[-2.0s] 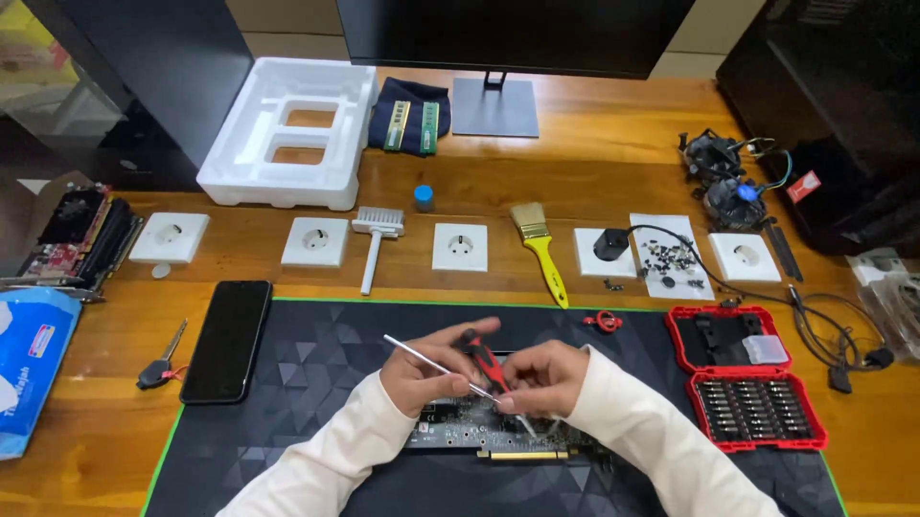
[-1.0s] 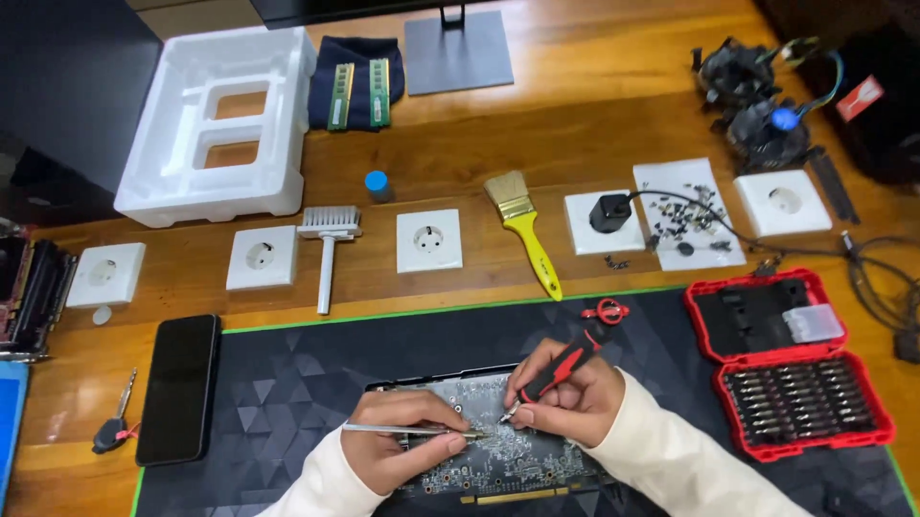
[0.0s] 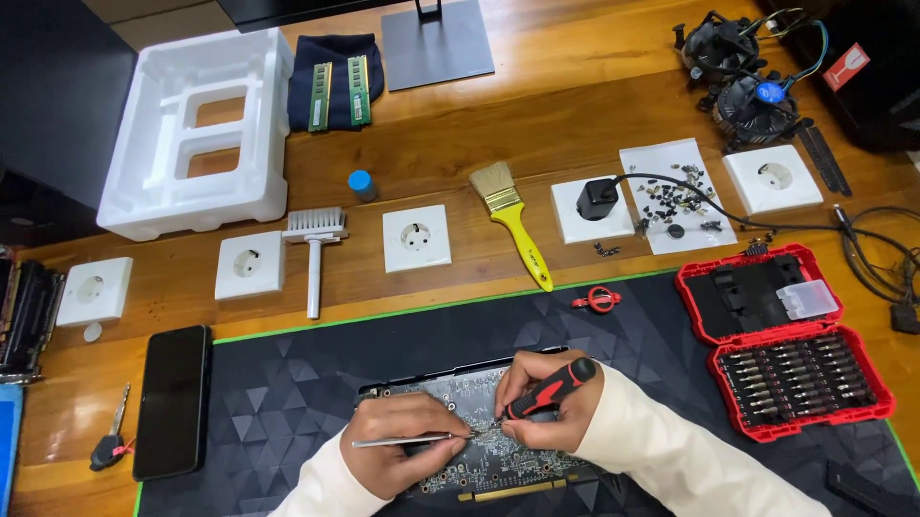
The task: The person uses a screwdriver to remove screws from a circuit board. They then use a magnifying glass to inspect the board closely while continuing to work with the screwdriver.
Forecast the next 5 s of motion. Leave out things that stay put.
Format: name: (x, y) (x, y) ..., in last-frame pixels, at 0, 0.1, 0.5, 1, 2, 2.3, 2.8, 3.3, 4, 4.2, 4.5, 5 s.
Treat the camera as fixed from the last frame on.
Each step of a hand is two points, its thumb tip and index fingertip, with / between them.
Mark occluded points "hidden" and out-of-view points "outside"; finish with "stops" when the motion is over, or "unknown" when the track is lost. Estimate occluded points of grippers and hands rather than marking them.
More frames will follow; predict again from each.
red and black screwdriver: (543, 395) (543, 393) (543, 393) (543, 391) (539, 386) (541, 385) (544, 382) (545, 384) (561, 351) (562, 352) (575, 324) (562, 368)
thin silver metal tool: (411, 441) (412, 440) (411, 436) (412, 434) (408, 432) (409, 433) (408, 432) (409, 432) (395, 415) (388, 410) (369, 387) (388, 438)
left hand: (464, 442)/(468, 436) (464, 439)/(468, 433) (461, 436)/(465, 430) (462, 436)/(466, 430) (461, 436)/(466, 429) (462, 436)/(470, 424) (460, 434)/(464, 426) (459, 433)/(465, 424) (447, 412)/(452, 404) (440, 404)/(446, 396) (423, 391)/(424, 375) (441, 449)/(447, 439)
right hand: (500, 427)/(516, 411) (499, 427)/(515, 411) (498, 425)/(517, 408) (499, 424)/(516, 407) (500, 420)/(513, 409) (499, 420)/(516, 408) (499, 418)/(519, 406) (501, 416)/(520, 402) (510, 385)/(526, 369) (510, 385)/(523, 366) (539, 349)/(539, 337) (511, 404)/(515, 378)

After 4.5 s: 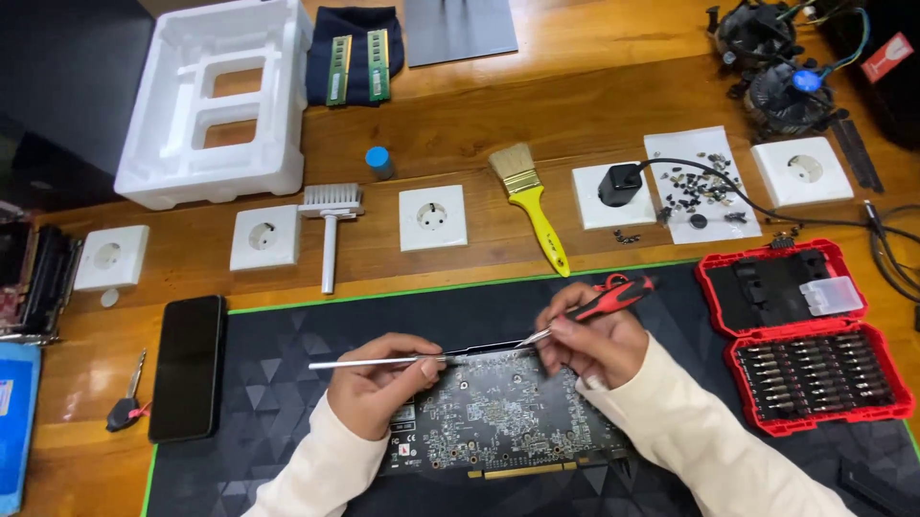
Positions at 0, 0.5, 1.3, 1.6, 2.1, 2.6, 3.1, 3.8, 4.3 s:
red and black screwdriver: (592, 309) (578, 351) (565, 377) (565, 374) (562, 385) (563, 381) (561, 383) (557, 393) (558, 391)
thin silver metal tool: (382, 362) (401, 411) (413, 430) stops
left hand: (436, 368)/(437, 353) (454, 425)/(460, 415) (467, 436)/(471, 427) stops
right hand: (554, 332)/(554, 320) (525, 385)/(530, 359) (512, 408)/(527, 393) (512, 406)/(526, 393) (511, 413)/(525, 403) (510, 411)/(528, 400) (512, 412)/(526, 404) (507, 421)/(523, 411) (508, 421)/(524, 410)

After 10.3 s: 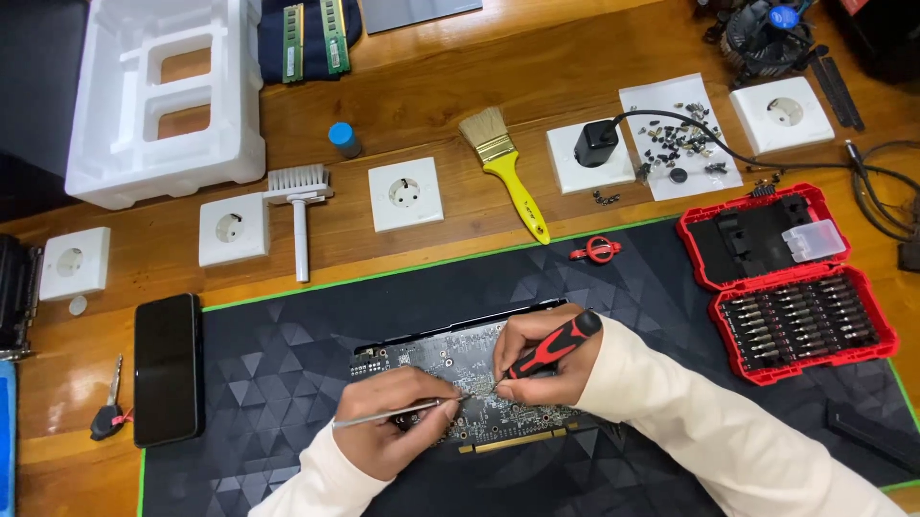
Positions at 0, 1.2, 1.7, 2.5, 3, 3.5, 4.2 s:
red and black screwdriver: (549, 350) (555, 336) (547, 320) (528, 357) (527, 353) (526, 357) (509, 372)
thin silver metal tool: (398, 411) (387, 396) (351, 381) (371, 395) (372, 399) (373, 398) (366, 385)
left hand: (457, 408)/(462, 403) (435, 404)/(441, 400) (407, 392)/(407, 383) (423, 404)/(427, 405) (425, 405)/(426, 407) (426, 403)/(427, 404) (417, 385)/(420, 391)
right hand: (493, 394)/(511, 380) (504, 381)/(507, 355) (502, 360)/(506, 330) (484, 390)/(486, 385) (479, 389)/(485, 382) (480, 390)/(486, 386) (471, 394)/(460, 380)

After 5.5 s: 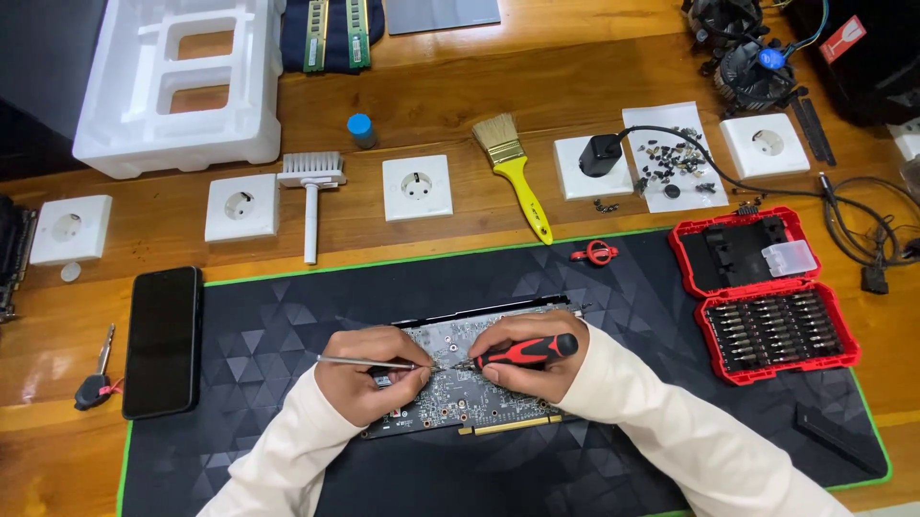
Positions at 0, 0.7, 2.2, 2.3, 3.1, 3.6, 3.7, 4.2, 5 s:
red and black screwdriver: (519, 352) (520, 349) (510, 355) (510, 356) (513, 348) (513, 367) stops
left hand: (430, 368)/(430, 372) (426, 363)/(429, 367) (413, 357)/(419, 364) (412, 357)/(418, 364) (413, 358)/(417, 363) (428, 389)/(428, 386) (429, 390)/(429, 387) (427, 390)/(431, 385) (422, 381)/(424, 381)

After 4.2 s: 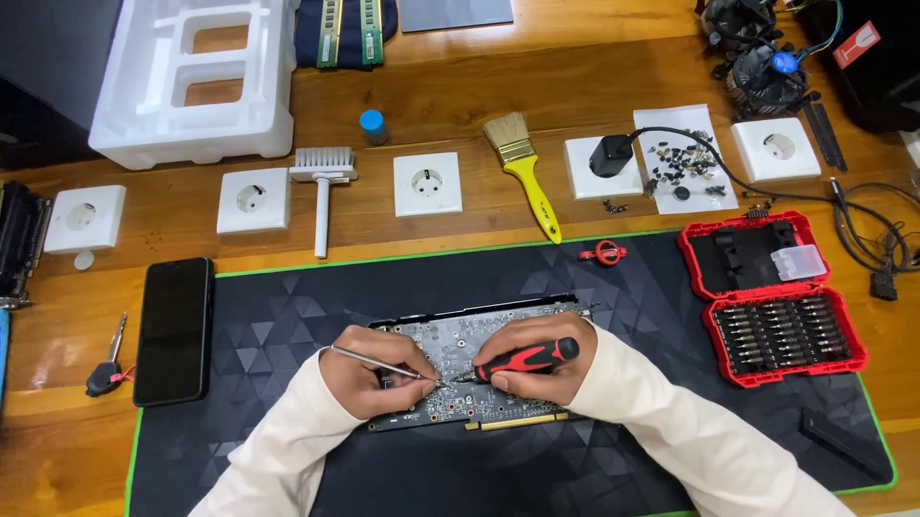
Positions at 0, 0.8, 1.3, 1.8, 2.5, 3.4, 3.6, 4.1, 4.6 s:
thin silver metal tool: (385, 366) (382, 358) (381, 355) (380, 356) (380, 354) (370, 346) (371, 349) (374, 357) (384, 373)
left hand: (434, 383)/(438, 379) (429, 375)/(431, 375) (431, 370)/(431, 371) (430, 370)/(429, 372) (430, 371)/(431, 371) (419, 363)/(418, 367) (419, 366)/(417, 368) (422, 375)/(421, 379) (437, 395)/(435, 395)
right hand: (488, 379)/(472, 366) (489, 378)/(476, 365) (490, 377)/(477, 363) (491, 375)/(477, 362) (490, 375)/(477, 362) (492, 370)/(481, 359) (493, 371)/(480, 361) (492, 383)/(483, 375) (501, 380)/(490, 378)

